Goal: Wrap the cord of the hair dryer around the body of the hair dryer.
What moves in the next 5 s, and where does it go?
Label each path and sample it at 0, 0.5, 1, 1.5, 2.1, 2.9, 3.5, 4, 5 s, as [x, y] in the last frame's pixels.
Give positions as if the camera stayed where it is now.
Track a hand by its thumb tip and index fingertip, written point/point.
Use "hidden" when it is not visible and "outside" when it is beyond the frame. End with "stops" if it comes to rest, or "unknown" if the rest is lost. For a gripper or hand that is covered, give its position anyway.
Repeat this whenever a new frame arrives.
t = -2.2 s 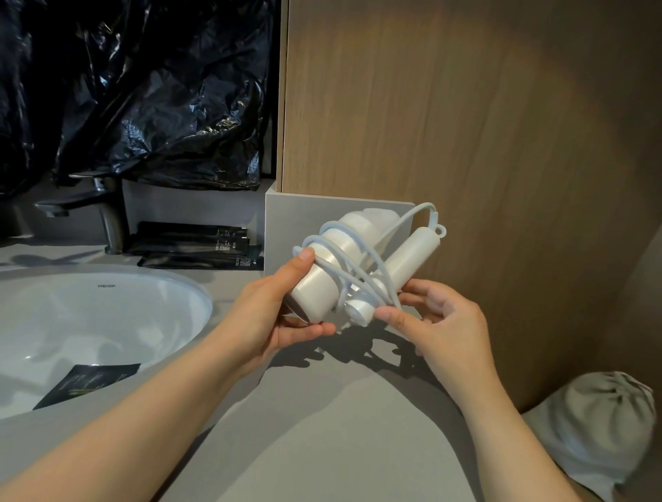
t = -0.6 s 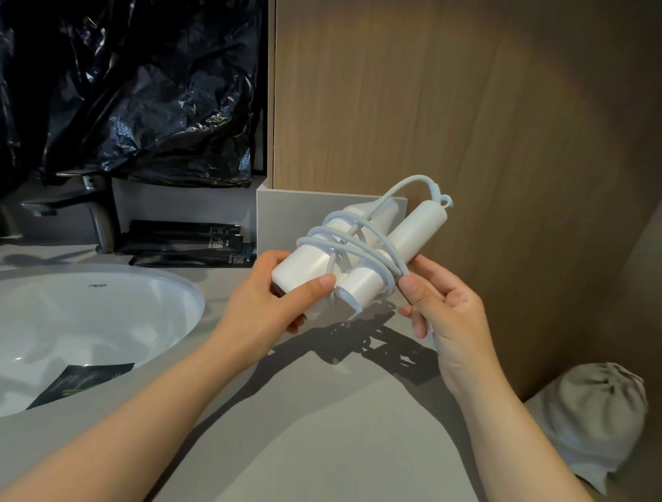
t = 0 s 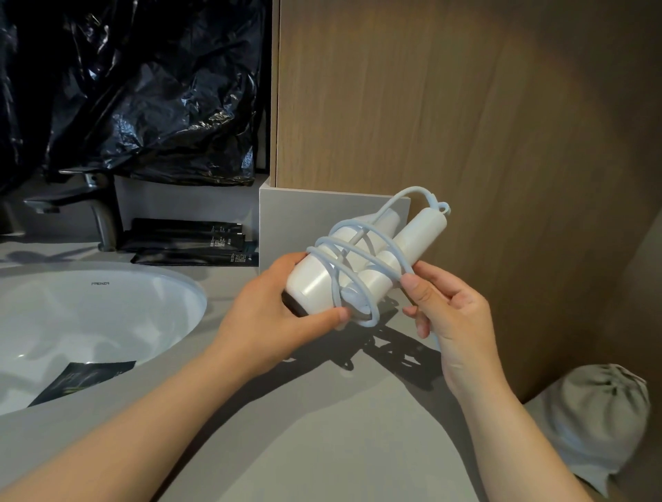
white hair dryer with cord: [358, 261] [360, 266] [367, 271] [371, 277] [374, 280] [359, 254] [348, 257] [345, 268] [361, 267]
left hand: [349, 310]/[321, 255] [344, 308]/[322, 283] [352, 321]/[321, 284] [353, 312]/[333, 293] [348, 292]/[342, 301] [334, 276]/[333, 275] [320, 263]/[330, 267] [338, 294]/[330, 275] [359, 303]/[322, 275]
right hand: [408, 279]/[407, 258] [403, 280]/[401, 263] [414, 277]/[430, 241] [418, 272]/[439, 237] [398, 281]/[415, 249] [379, 290]/[404, 236] [369, 292]/[389, 255] [375, 290]/[384, 263] [389, 282]/[413, 236]

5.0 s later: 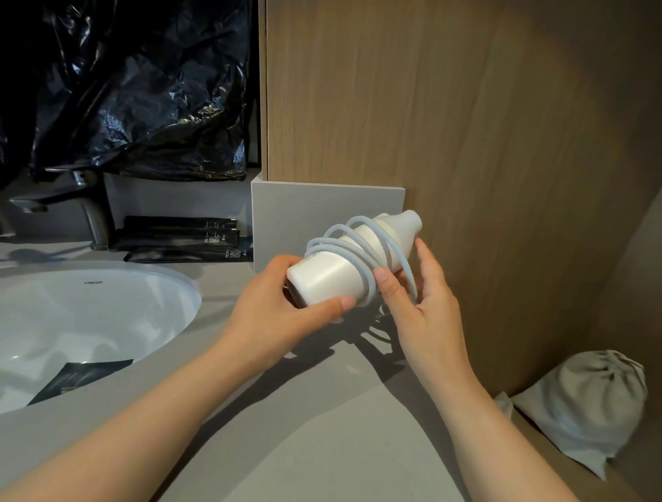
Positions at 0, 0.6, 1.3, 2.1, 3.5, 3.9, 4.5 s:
white hair dryer with cord: [354, 259] [345, 248] [354, 234] [349, 232] [356, 257] [339, 242] [347, 245]
left hand: [352, 295]/[316, 267] [316, 261]/[325, 268] [332, 248]/[334, 259] [327, 256]/[319, 255] [338, 294]/[327, 285] [318, 273]/[326, 275] [336, 282]/[310, 270]
right hand: [382, 272]/[407, 226] [388, 268]/[381, 270] [385, 265]/[404, 239] [399, 265]/[397, 249] [413, 255]/[410, 239] [396, 264]/[388, 259] [384, 267]/[375, 265]

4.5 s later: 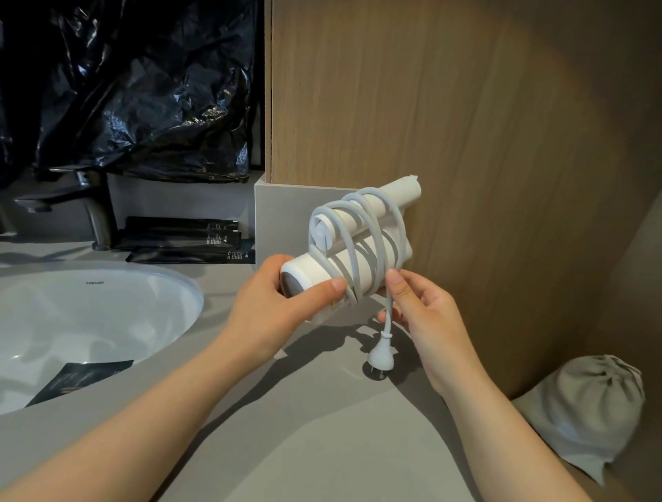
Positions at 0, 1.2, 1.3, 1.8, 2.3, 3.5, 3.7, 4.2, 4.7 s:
white hair dryer with cord: [352, 248] [349, 304] [351, 302] [344, 309] [343, 310] [370, 311] [372, 313] [361, 313] [361, 315]
left hand: [341, 285]/[315, 273] [326, 282]/[326, 304] [334, 285]/[316, 294] [315, 281]/[313, 296] [313, 283]/[313, 271] [353, 279]/[354, 272] [353, 280]/[353, 269] [351, 280]/[353, 261] [348, 274]/[345, 261]
right hand: [388, 271]/[378, 269] [391, 325]/[377, 312] [388, 324]/[375, 309] [389, 324]/[378, 306] [392, 308]/[375, 303] [421, 283]/[417, 279] [410, 286]/[407, 286] [379, 285]/[377, 289] [392, 287]/[388, 286]

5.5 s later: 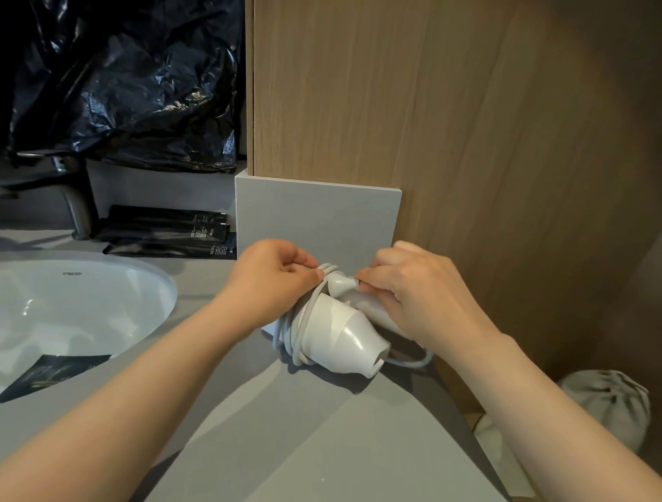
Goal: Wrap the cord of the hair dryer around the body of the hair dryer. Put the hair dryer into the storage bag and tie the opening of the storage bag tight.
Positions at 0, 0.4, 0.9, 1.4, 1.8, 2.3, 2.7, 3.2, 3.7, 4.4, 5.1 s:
white hair dryer with cord: [331, 326] [332, 328] [329, 331] [345, 339] [344, 341] [345, 336] [341, 334] [342, 334] [342, 332] [348, 334] [358, 338]
left hand: [322, 268]/[320, 266] [339, 281]/[323, 266] [330, 280]/[325, 265] [352, 291]/[324, 274] [343, 286]/[334, 283] [320, 276]/[324, 280] [320, 279]/[338, 252] [340, 285]/[344, 275] [309, 293]/[307, 280] [304, 319]/[303, 308] [427, 454]/[419, 398]
right hand: [365, 285]/[363, 291] [372, 299]/[371, 296] [365, 301]/[368, 299] [384, 306]/[382, 298] [374, 307]/[367, 299] [384, 303]/[380, 299] [367, 311]/[378, 271] [383, 307]/[387, 283] [387, 317]/[391, 293] [390, 317]/[391, 311] [547, 419]/[543, 381]

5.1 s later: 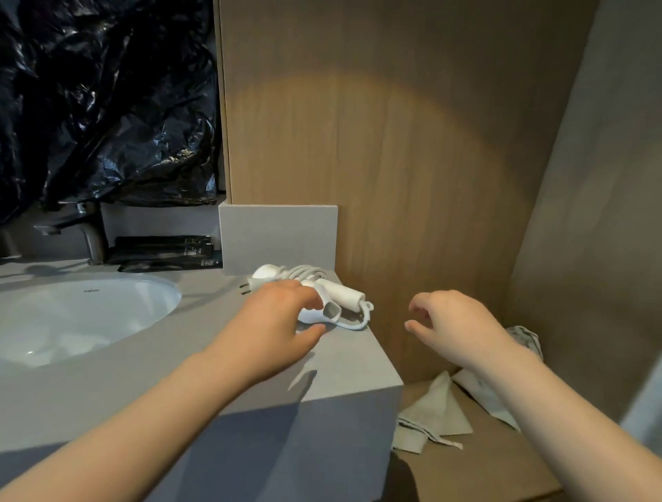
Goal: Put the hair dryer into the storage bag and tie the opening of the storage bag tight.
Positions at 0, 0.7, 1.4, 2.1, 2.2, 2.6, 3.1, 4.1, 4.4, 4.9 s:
beige drawstring storage bag: [432, 416] [432, 416] [441, 411] [468, 430] [479, 442] [526, 422] [555, 423] [274, 277] [233, 353] [259, 338]
left hand: [326, 319]/[325, 301] [484, 452]/[477, 436] [437, 437]/[432, 420] [475, 412]/[468, 415] [489, 402]/[479, 405] [539, 346]/[538, 343] [478, 338]/[473, 323] [177, 239]/[170, 250] [126, 323]/[123, 333] [162, 335]/[165, 341]
right hand: [400, 313]/[404, 299] [565, 474]/[561, 460] [512, 450]/[510, 444] [536, 436]/[531, 426] [550, 428]/[544, 416] [589, 378]/[595, 323] [580, 264]/[575, 281] [195, 163]/[193, 174] [185, 254]/[183, 243] [287, 282]/[287, 264]

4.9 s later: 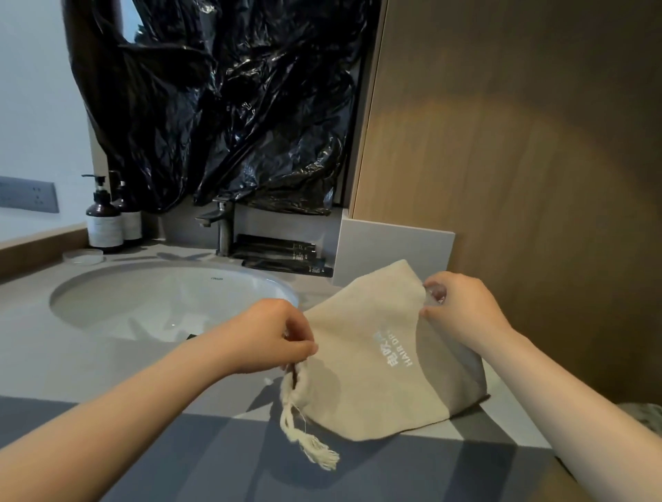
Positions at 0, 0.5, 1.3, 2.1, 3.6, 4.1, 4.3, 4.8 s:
white hair dryer with cord: [493, 340] [493, 340] [444, 321] [491, 356] [536, 399] [500, 380] [503, 383] [505, 375]
beige drawstring storage bag: [381, 357] [344, 310] [339, 334] [353, 334] [399, 366] [403, 357] [400, 358] [384, 346]
left hand: [319, 339]/[317, 344] [305, 339]/[316, 335] [339, 345]/[326, 354] [369, 370]/[354, 361] [472, 305]/[468, 314] [456, 333]/[457, 339] [451, 335]/[452, 343] [475, 337]/[473, 333]
right hand: [422, 307]/[422, 289] [347, 246]/[346, 211] [419, 328]/[439, 293] [494, 345]/[517, 381] [498, 365]/[499, 390] [471, 346]/[474, 370] [469, 349]/[479, 374] [511, 385]/[503, 382]

